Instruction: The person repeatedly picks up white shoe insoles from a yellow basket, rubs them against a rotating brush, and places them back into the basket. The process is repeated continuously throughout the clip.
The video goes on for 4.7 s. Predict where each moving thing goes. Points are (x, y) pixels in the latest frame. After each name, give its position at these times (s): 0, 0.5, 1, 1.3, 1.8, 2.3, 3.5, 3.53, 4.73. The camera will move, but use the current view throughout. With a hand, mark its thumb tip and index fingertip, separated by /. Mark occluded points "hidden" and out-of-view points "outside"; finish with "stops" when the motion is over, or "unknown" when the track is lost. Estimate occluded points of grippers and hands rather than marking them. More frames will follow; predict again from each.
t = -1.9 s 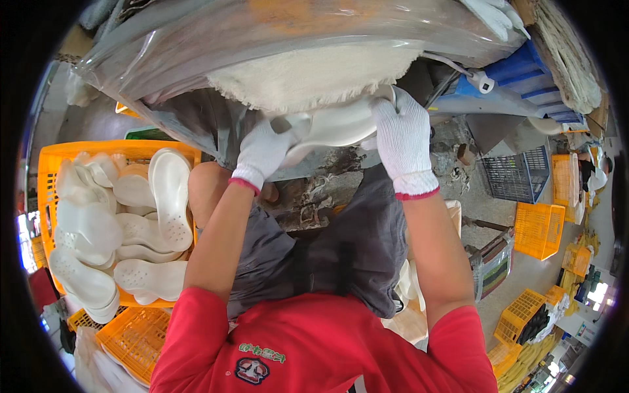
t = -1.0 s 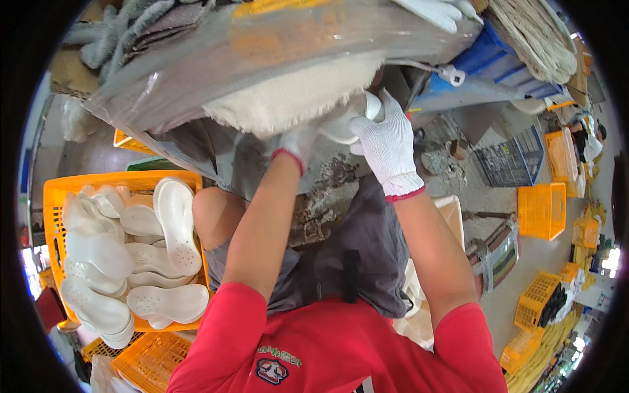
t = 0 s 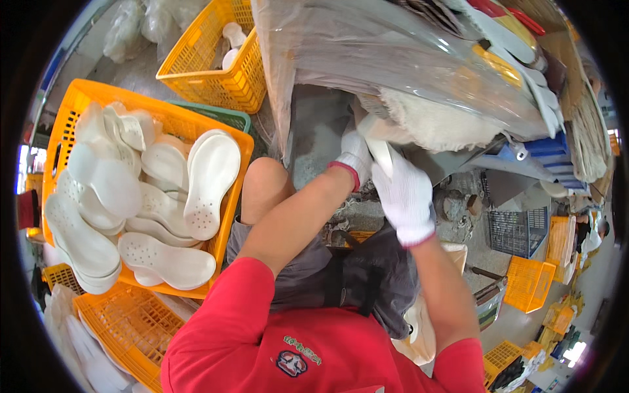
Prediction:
white shoe insole: (379, 152) (379, 200) (384, 188) (382, 169) (375, 150) (377, 153) (403, 209) (405, 208) (396, 168)
left hand: (356, 112)/(381, 118) (383, 150)/(391, 149) (371, 121)/(400, 135) (369, 111)/(397, 123) (374, 119)/(386, 122) (355, 132)/(373, 130) (381, 166)/(379, 159) (380, 163)/(379, 157) (374, 130)/(392, 131)
right hand: (383, 180)/(380, 149) (368, 176)/(377, 161) (356, 225)/(397, 178) (369, 192)/(385, 165) (365, 171)/(382, 148) (359, 167)/(376, 152) (426, 244)/(445, 214) (429, 236)/(440, 210) (407, 199)/(405, 181)

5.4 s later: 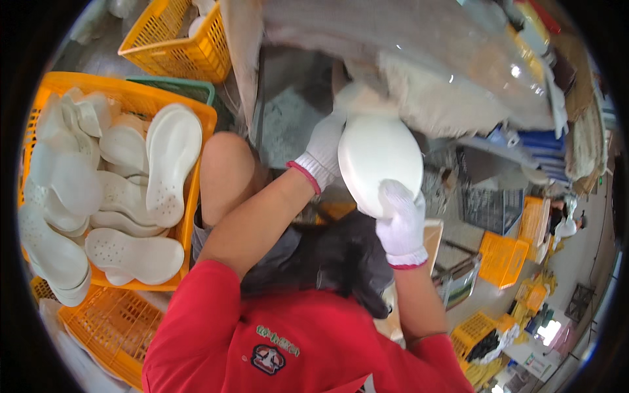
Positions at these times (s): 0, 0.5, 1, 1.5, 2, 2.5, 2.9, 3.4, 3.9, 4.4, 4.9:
white shoe insole: (379, 157) (380, 157) (374, 162) (402, 185) hidden hidden hidden hidden hidden hidden hidden
white shoe insole: (172, 165) (172, 165) (172, 165) (172, 165) (182, 163) (207, 246) (403, 206) (398, 131) (378, 175) (391, 123) (412, 150)
left hand: (347, 104)/(362, 107) (353, 110)/(375, 114) (338, 106)/(358, 109) (374, 173)/(372, 154) (186, 140)/(164, 135) (226, 225)/(223, 199) (394, 162)/(392, 156) (366, 74)/(357, 76) (382, 158)/(378, 144) (379, 103)/(357, 98) (407, 125)/(404, 121)
right hand: (374, 178)/(380, 153) (385, 193)/(386, 172) (382, 201)/(377, 173) (403, 243)/(403, 228) (385, 232)/(391, 214) (241, 237)/(229, 186) (416, 258)/(431, 237) (433, 143)/(432, 122) (401, 127)/(407, 117) (417, 129)/(431, 117) (398, 199)/(405, 164)

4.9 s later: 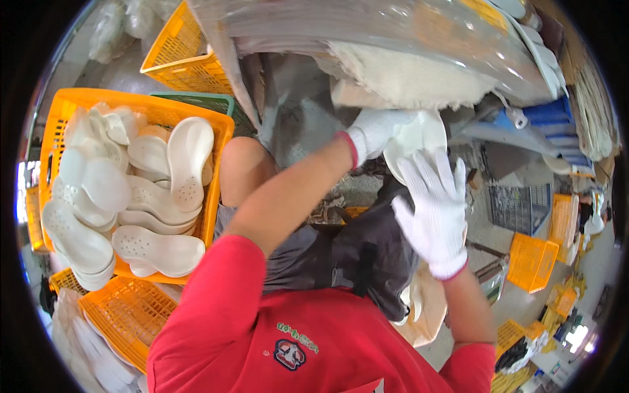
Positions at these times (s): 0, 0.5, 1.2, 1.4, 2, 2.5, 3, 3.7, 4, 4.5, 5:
white shoe insole: (417, 142) (365, 126) (365, 120) (371, 128) (360, 156) (358, 166) (373, 179) (360, 140) (359, 118) (350, 163) (379, 186)
left hand: (413, 118)/(412, 116) (342, 81)/(370, 89) (373, 127)/(358, 106) (375, 130)/(371, 116) (347, 71)/(372, 82) (327, 100)/(335, 110) (337, 123)/(360, 127) (353, 98)/(369, 98) (331, 102)/(354, 97) (336, 100)/(358, 116) (332, 114)/(366, 115)
right hand: (405, 192)/(408, 156) (362, 149)/(361, 123) (355, 127)/(365, 119) (357, 136)/(368, 120) (337, 149)/(346, 115) (340, 197)/(359, 175) (360, 225)/(382, 203) (343, 156)/(368, 130) (327, 141)/(353, 115) (345, 211)/(359, 174) (378, 244)/(382, 228)

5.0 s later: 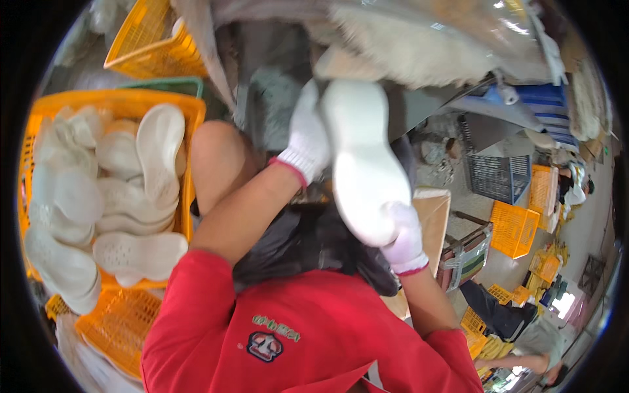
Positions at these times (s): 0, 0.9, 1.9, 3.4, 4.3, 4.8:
white shoe insole: (366, 162) (361, 125) hidden hidden hidden hidden
white shoe insole: (159, 155) (159, 155) (159, 155) (339, 96) (357, 89) (397, 118)
left hand: (312, 89)/(348, 89) (327, 81)/(345, 79) (294, 141)/(286, 139) (317, 92)/(283, 90) (351, 86)/(319, 83) (391, 85)/(393, 87)
right hand: (369, 222)/(370, 204) (368, 128)/(370, 105) (423, 239)/(429, 230) (416, 89)/(406, 78) (413, 94)/(421, 88) (397, 164)/(400, 125)

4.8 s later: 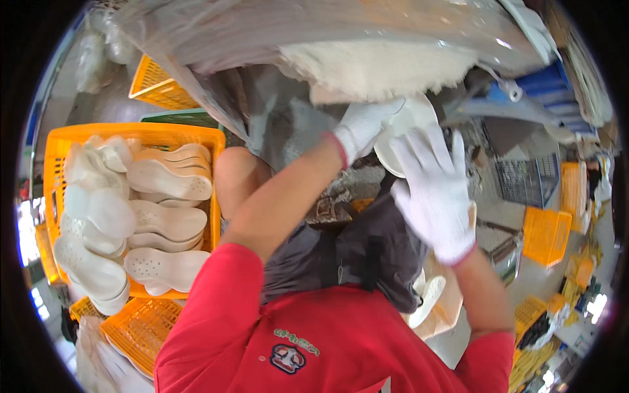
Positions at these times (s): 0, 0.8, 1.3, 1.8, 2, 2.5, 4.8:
white shoe insole: (405, 133) (354, 117) (359, 148) (352, 126) (350, 122) (375, 173) hidden
white shoe insole: (167, 269) (167, 269) (167, 269) (167, 269) (167, 269) (167, 269) (165, 255)
left hand: (396, 99)/(401, 101) (348, 109)/(347, 101) (336, 74)/(355, 77) (327, 81)/(343, 75) (335, 95)/(348, 94) (329, 97)/(348, 94) (236, 249)/(228, 230)
right hand: (405, 179)/(403, 140) (335, 122)/(351, 115) (324, 169)/(324, 138) (330, 149)/(353, 126) (330, 153)/(355, 135) (332, 150)/(341, 114) (410, 230)/(400, 204)

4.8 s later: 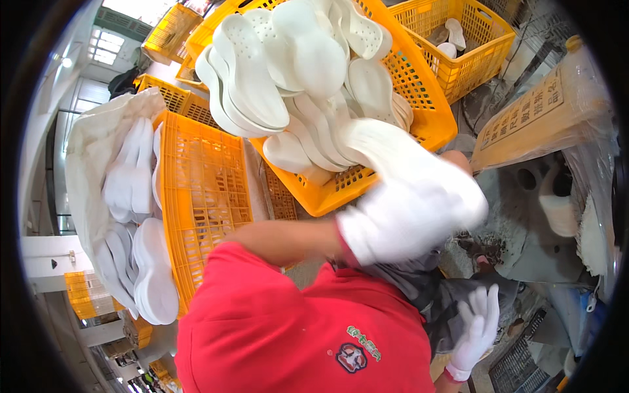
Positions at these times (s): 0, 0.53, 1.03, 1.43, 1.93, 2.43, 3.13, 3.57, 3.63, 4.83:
white shoe insole: (411, 165) (545, 301) (543, 244) (534, 272) (557, 254) (550, 273) (534, 239) (521, 266) (522, 263) (537, 233)
left hand: (423, 218)/(434, 201) (538, 266)/(538, 262) (516, 207)/(504, 190) (534, 254)/(533, 244) (553, 224)/(544, 216) (540, 252)/(542, 244) (530, 198)/(532, 217) (527, 209)/(529, 224) (530, 209)/(528, 225) (534, 194)/(540, 206)
right hand: (485, 319)/(491, 298) (492, 338)/(514, 332) (557, 258)/(556, 247) (556, 245)/(558, 244) (556, 259)/(564, 263) (542, 262)/(562, 258) (521, 242)/(531, 239) (509, 237)/(519, 228) (498, 256)/(513, 238) (508, 246)/(525, 243)

